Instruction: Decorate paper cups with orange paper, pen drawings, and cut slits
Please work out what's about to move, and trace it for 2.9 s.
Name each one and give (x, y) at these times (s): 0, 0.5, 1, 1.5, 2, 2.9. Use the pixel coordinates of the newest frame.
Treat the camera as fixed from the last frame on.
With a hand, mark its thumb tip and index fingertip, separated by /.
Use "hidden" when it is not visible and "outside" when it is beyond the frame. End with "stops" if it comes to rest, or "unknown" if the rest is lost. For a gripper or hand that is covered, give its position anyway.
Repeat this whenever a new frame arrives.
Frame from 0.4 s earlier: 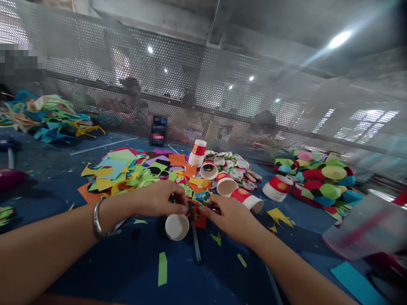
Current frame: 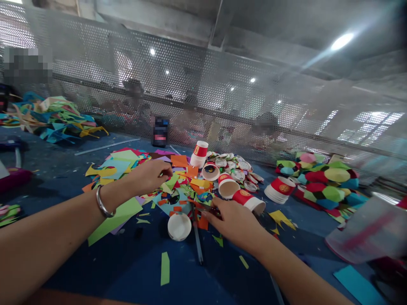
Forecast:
purple paper sheet: (118, 228) (118, 228) (118, 228) (118, 228) (118, 228) (124, 201)
left hand: (169, 178)/(171, 179) (174, 190)/(174, 178) (132, 203)/(143, 191) (132, 193)/(145, 184) (147, 184)/(147, 177) (121, 183)/(121, 182)

